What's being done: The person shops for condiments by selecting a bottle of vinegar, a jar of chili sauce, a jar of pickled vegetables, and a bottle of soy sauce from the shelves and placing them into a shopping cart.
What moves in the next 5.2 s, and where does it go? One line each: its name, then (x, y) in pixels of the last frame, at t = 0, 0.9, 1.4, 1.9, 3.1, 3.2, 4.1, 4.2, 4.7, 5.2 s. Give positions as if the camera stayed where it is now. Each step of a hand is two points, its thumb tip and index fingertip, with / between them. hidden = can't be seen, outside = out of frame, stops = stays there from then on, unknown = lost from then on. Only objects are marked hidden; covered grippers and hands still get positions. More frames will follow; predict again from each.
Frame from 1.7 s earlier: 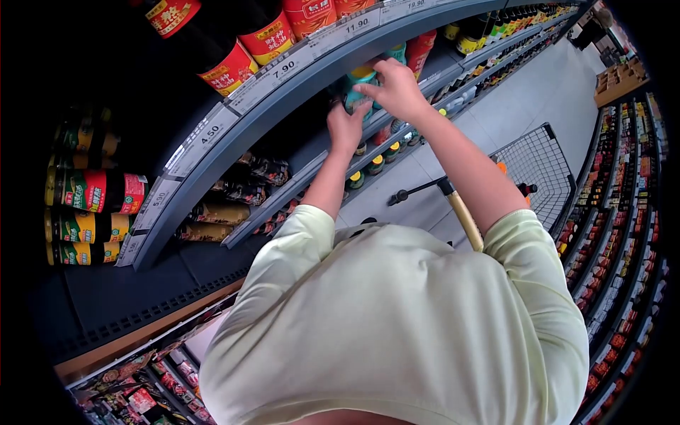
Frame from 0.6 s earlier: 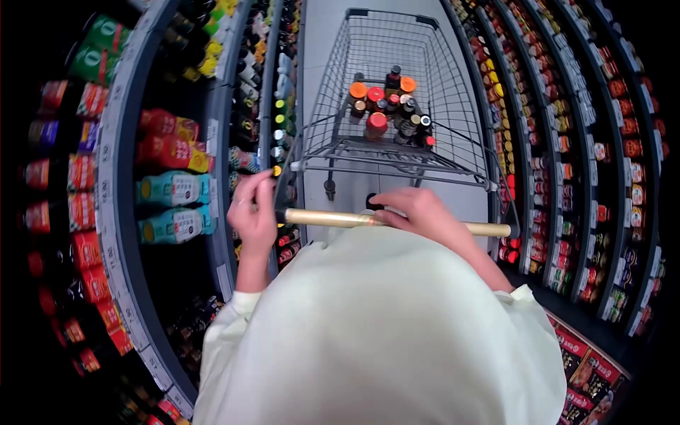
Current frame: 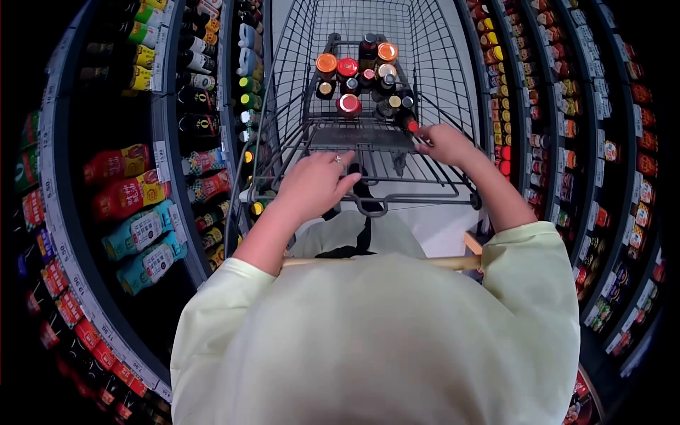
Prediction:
wire shopping cart: (361, 101) (345, 98) (336, 103) (298, 129) (298, 129) (298, 129) (298, 129) (298, 129) (356, 109) (357, 97)
red squeeze bottle with yellow label: (348, 105) (348, 105) (346, 102) (369, 110) (112, 167) (113, 162) stops
left hand: (355, 178)/(348, 155) (352, 171)/(349, 155) (354, 171)/(351, 154) (323, 163)/(280, 86) (149, 171)/(130, 178) (151, 170)/(132, 174) (196, 257)/(185, 241) (211, 266)/(197, 251) (270, 255)/(267, 241) (258, 245)/(261, 243)
right hand: (417, 150)/(416, 138) (360, 118)/(365, 101) (348, 105)/(360, 88) (418, 99)/(422, 44) (107, 185)/(97, 161) (107, 179)/(102, 155) (235, 155)/(223, 131) (405, 151)/(402, 129) (459, 257)/(470, 236) (464, 238)/(472, 230)

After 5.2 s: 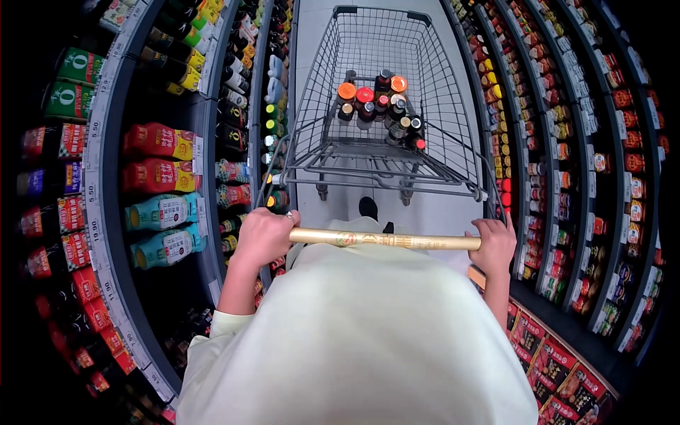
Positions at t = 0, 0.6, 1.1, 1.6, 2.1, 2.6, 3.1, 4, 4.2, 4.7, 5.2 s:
wire shopping cart: (380, 117) (379, 106) (362, 94) (358, 83) (359, 81) (347, 76) (325, 53) (334, 24) (341, 14) (350, 3) (348, 2)
left hand: (287, 232)/(291, 229) (294, 215)/(292, 203) (306, 175)/(287, 170) (296, 159)/(286, 159) (289, 156)/(282, 161) (285, 144)/(278, 153) (277, 111)/(271, 122) (275, 53)/(265, 66) (279, 43)/(268, 56) (282, 33)/(273, 41) (281, 28)/(273, 36)
right hand: (470, 235)/(476, 227) (472, 203)/(476, 194) (471, 190)/(475, 185) (473, 177)/(475, 173) (457, 154)/(459, 144) (448, 128)/(450, 116) (425, 107)/(425, 94) (440, 70)/(443, 67) (438, 58)/(442, 57) (438, 47)/(441, 46) (436, 43)/(438, 42)

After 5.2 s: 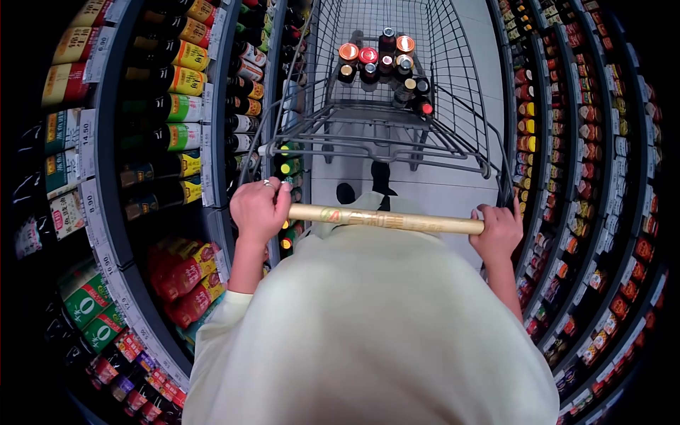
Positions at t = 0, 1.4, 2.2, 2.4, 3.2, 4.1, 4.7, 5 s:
wire shopping cart: (382, 85) (368, 59) (347, 85) stops
soy sauce bottle with green checkered label: (405, 91) (405, 96) (411, 52) (410, 25) (62, 212) (46, 259) (52, 255) (55, 262)
left hand: (286, 185)/(278, 194) (352, 130)/(347, 111) (389, 111)/(371, 43) (379, 104)/(338, 25) (115, 289)/(74, 251) (115, 260)/(82, 290) (117, 246)/(80, 277) (116, 243)/(79, 273)
right hand: (478, 213)/(481, 213) (407, 95)/(405, 89) (419, 46)/(423, 26) (423, 7)/outside unknown

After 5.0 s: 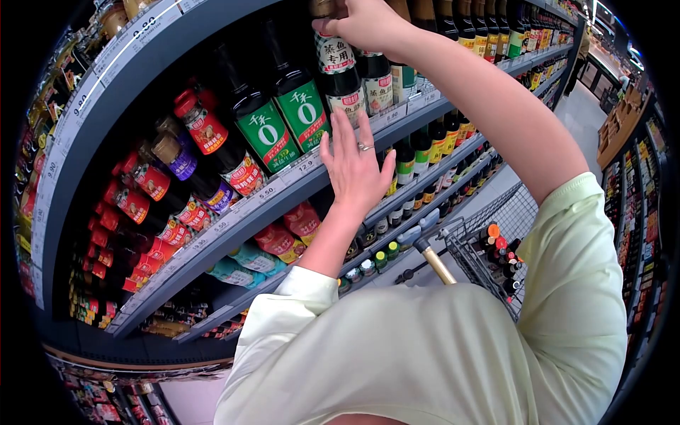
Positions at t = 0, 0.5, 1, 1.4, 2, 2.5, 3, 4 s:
wire shopping cart: (494, 250) (494, 250) (494, 250) (494, 250) (518, 250) (528, 251) (535, 233) (548, 183)
left hand: (390, 154)/(360, 111) (396, 153)/(369, 108) (404, 176)/(391, 136) (446, 257)/(449, 243) (462, 257)/(455, 243) (478, 238)/(470, 225) (492, 213)/(484, 202) (523, 164)/(515, 158)
right hand: (315, 27)/(324, 25) (323, 22)/(340, 19) (411, 105)/(409, 74) (526, 318)/(533, 311) (508, 373)/(517, 358) (523, 356)/(531, 342) (540, 328)/(545, 316) (571, 259)/(573, 253)

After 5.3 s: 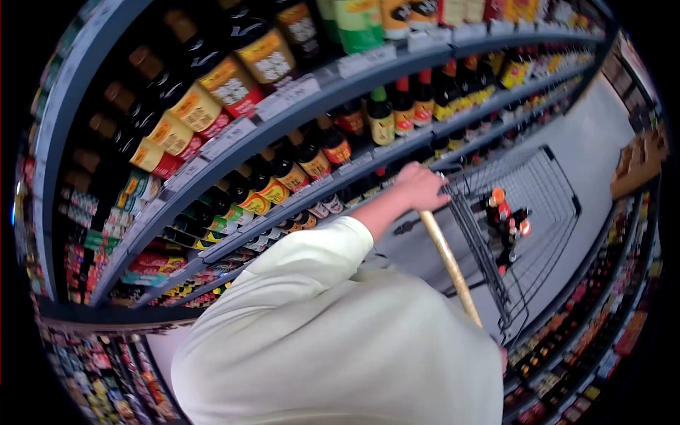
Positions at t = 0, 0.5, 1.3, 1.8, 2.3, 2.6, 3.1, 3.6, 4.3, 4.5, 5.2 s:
wire shopping cart: (505, 228) (504, 224) (479, 239) (471, 247) (469, 250) (476, 247) (480, 243) (475, 243) (474, 241) (475, 241) (480, 243)
black bottle with yellow zero label: (481, 281) (481, 281) (481, 281) (481, 281) (481, 281) (481, 281) (481, 281) (484, 283) (486, 281) (488, 281) (508, 274)
left hand: (446, 200)/(443, 185) (446, 198)/(441, 187) (408, 219)/(409, 206) (392, 225)/(401, 220) (398, 223)/(404, 217) (398, 225)/(403, 216) (394, 223)/(400, 214) (399, 219)/(407, 208) (402, 219)/(409, 209) stops
right hand: (480, 348)/(490, 338) (479, 348)/(490, 338) (445, 372)/(454, 362) (435, 380)/(444, 370) (429, 371)/(447, 367) (493, 319)/(495, 318) (472, 282)/(478, 292) (479, 290)/(480, 293) (482, 288)/(482, 292) (479, 283)/(489, 284) (515, 268)/(522, 273)

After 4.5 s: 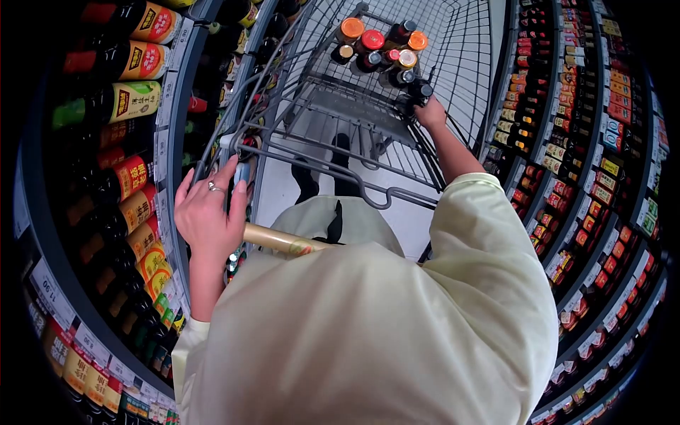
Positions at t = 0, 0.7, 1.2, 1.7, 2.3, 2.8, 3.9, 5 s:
wire shopping cart: (367, 90) (378, 85) (397, 104) (397, 104) (392, 80) (385, 73) (392, 85) (387, 184)
black bottle with yellow zero label: (420, 91) (444, 79) (526, 154) (451, 227) (456, 61) (434, 78) (418, 81) hidden
dark bottle with brown neck and red cap: (414, 108) (414, 108) (414, 108) (414, 108) (414, 108) (414, 108) (420, 101) (498, 164)
left hand: (239, 185)/(235, 160) (246, 184)/(241, 160) (310, 162)/(350, 116) (287, 219)/(293, 122) (290, 172)/(280, 136) (285, 168)/(281, 136) (293, 169)/(285, 134) (326, 224)/(394, 185)
right hand: (412, 108)/(426, 100) (447, 74)/(460, 75) (633, 216)/(626, 167) (641, 257)/(631, 156) (454, 49)/(466, 51) (432, 76)/(442, 74) (417, 101)/(425, 95) (594, 332)/(613, 279)

